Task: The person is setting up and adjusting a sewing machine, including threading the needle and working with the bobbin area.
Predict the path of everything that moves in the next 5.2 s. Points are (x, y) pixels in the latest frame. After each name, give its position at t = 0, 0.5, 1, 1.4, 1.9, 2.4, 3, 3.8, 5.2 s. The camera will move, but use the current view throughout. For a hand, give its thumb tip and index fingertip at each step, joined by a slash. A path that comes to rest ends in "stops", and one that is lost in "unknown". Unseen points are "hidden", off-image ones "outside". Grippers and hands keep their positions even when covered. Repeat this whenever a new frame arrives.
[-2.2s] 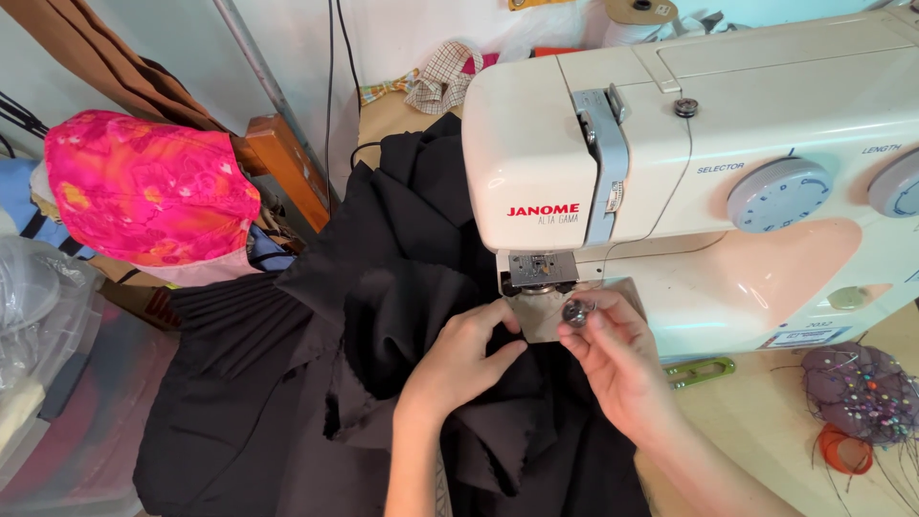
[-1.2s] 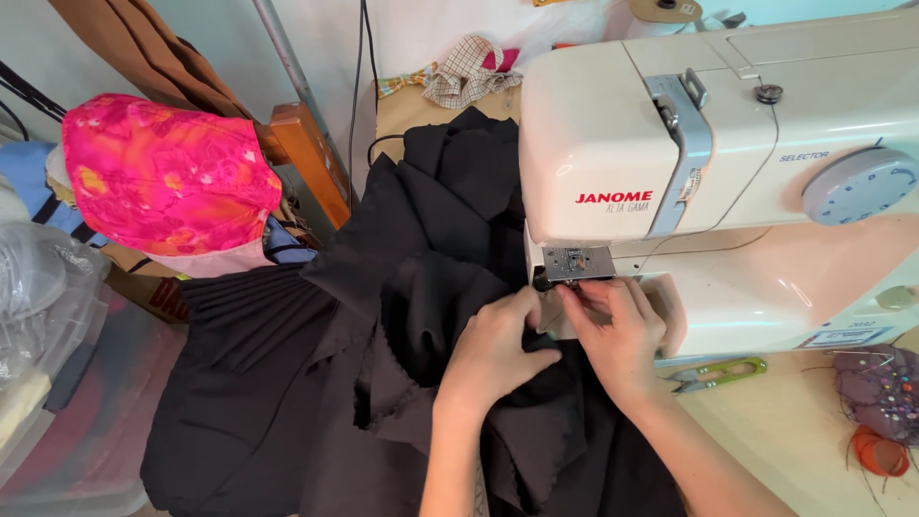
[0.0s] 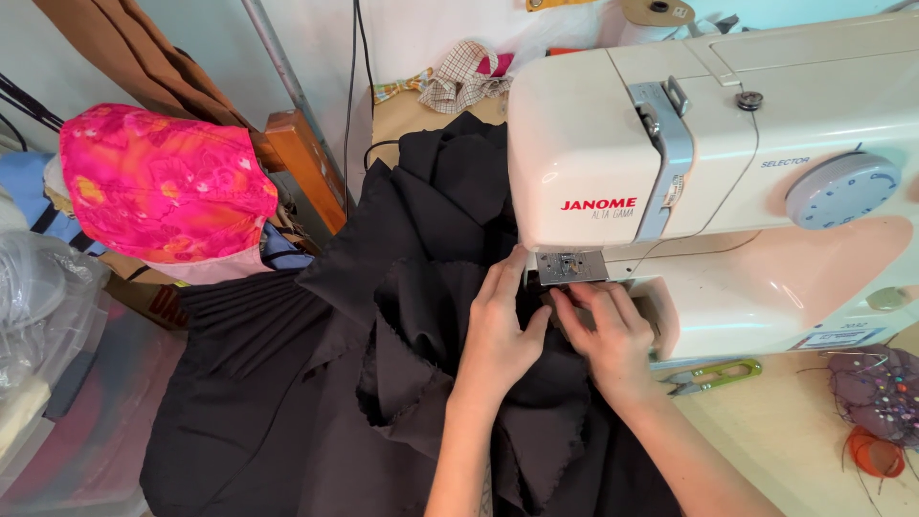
black sewing thread: (735, 184) (735, 184) (735, 184) (735, 184) (735, 184) (702, 305) (761, 311) (783, 195) (812, 214)
left hand: (548, 311)/(524, 246) (547, 311)/(524, 245) (548, 315)/(525, 246) (552, 317)/(527, 244) (555, 313)/(529, 244) (539, 270)/(538, 262) (791, 169)/(775, 126) (763, 108)/(769, 119) (899, 62)/(894, 83)
right hand: (561, 288)/(577, 287) (572, 292)/(572, 286) (573, 292)/(569, 287) (573, 293)/(568, 287) (568, 300)/(566, 289) (716, 351)/(706, 353) (769, 339)/(762, 340) (854, 340)/(850, 340) outside

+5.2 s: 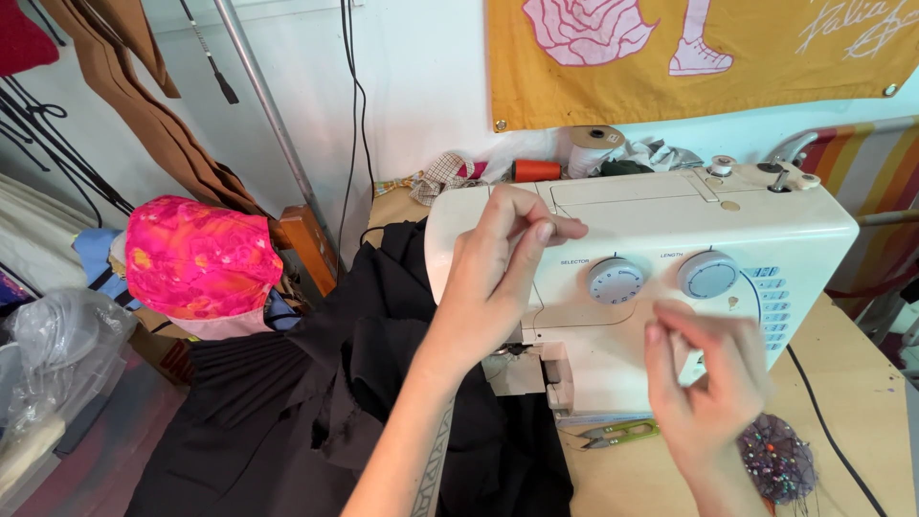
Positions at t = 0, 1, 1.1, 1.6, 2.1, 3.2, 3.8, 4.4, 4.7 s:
black sewing thread: (540, 294) (527, 269) (528, 271) (527, 272) (536, 288) (522, 350) (496, 345) (519, 326) (523, 326)
left hand: (540, 227)/(543, 235) (479, 210)/(478, 220) (490, 203)/(485, 213) (496, 190)/(493, 203) (508, 266)/(516, 268) (503, 384)/(517, 374) (450, 353)/(456, 368) (474, 253)/(474, 265) (465, 233)/(462, 241)
right hand: (658, 317)/(655, 311) (594, 244)/(552, 220) (593, 245)/(552, 220) (592, 246)/(553, 221) (591, 252)/(553, 219) (528, 352)/(512, 326) (519, 354)/(500, 326) (552, 362)/(536, 355) (561, 366)/(547, 361)

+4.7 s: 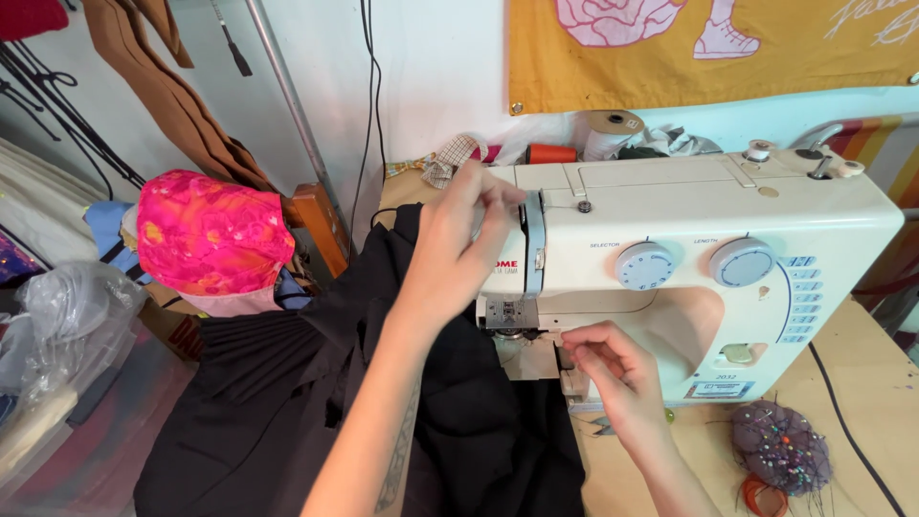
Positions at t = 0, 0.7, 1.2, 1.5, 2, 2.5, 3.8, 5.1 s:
black sewing thread: (541, 309) (547, 346) (522, 349) (505, 332) (518, 325) (522, 326) (505, 325) (504, 320)
left hand: (494, 209)/(491, 218) (532, 373)/(524, 387) (519, 391)/(511, 394) (468, 320)/(473, 322) (490, 301)/(487, 266) (489, 300)/(490, 277) (500, 301)/(488, 315) (493, 288)/(490, 297)
right hand: (579, 350)/(565, 345) (572, 349)/(558, 345) (531, 326)/(524, 347) (541, 325)/(530, 344) (543, 330)/(532, 332) (539, 332)/(531, 334) (532, 331)/(523, 339) (530, 326)/(520, 333)

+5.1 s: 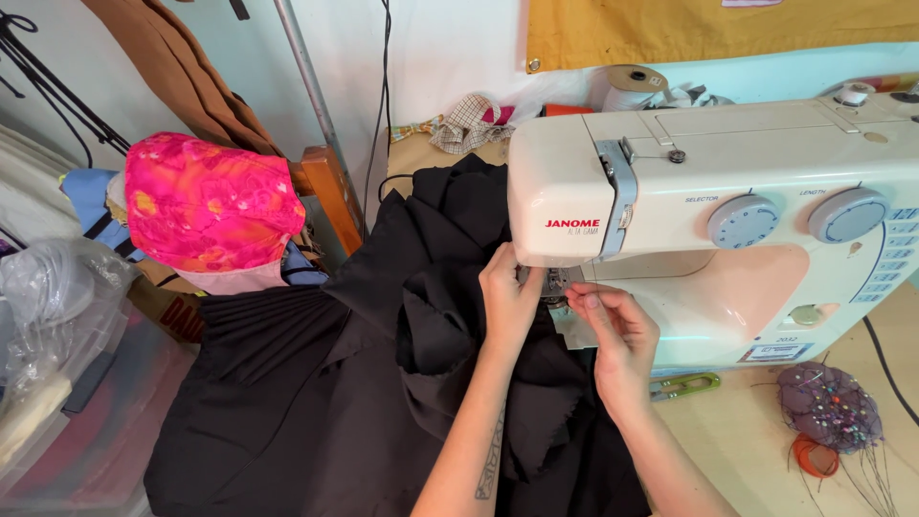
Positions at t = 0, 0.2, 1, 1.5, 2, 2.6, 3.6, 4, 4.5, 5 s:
green thread snips: (681, 385) (681, 385) (681, 385) (673, 380) (611, 350) (616, 355) (658, 402) (665, 406) (684, 394) (684, 394)
black sewing thread: (557, 287) (563, 287) (600, 341) (614, 358) (612, 364) (610, 364) (601, 357) (596, 354) (576, 334) (591, 336)
left hand: (539, 255)/(536, 264) (543, 270)/(535, 288) (618, 381)/(600, 389) (612, 375)/(607, 379) (614, 389)/(606, 387) (611, 390)/(603, 392) (602, 381)/(583, 393) (598, 378)/(578, 391) (584, 371)/(566, 382) (580, 361)/(599, 381)
right hand: (591, 293)/(579, 301) (594, 293)/(584, 297) (667, 418)/(653, 384) (679, 395)/(665, 381) (608, 362)/(623, 370) (606, 358)/(624, 374) (656, 403)/(658, 401) (653, 417)/(663, 382) (609, 324)/(583, 316) (604, 326)/(602, 337)

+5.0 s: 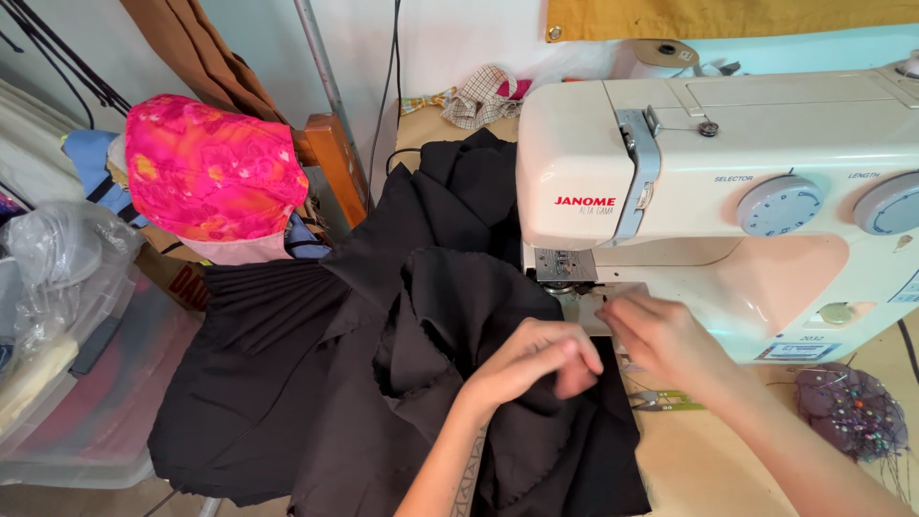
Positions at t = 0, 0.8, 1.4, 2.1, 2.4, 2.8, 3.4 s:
black sewing thread: (596, 323) (605, 340) (588, 332) (549, 297) (556, 281) (547, 279) (541, 292)
left hand: (582, 349)/(601, 371) (606, 355)/(604, 324) (585, 326)/(580, 328) (542, 291)/(550, 285) (543, 289)/(550, 281) (542, 284)/(544, 272) (537, 291)/(537, 296)
right hand: (610, 314)/(608, 324) (620, 338)/(618, 350) (590, 336)/(590, 325) (568, 314)/(556, 313) (571, 278)/(563, 279) (562, 276)/(558, 274) (549, 293)/(545, 295)

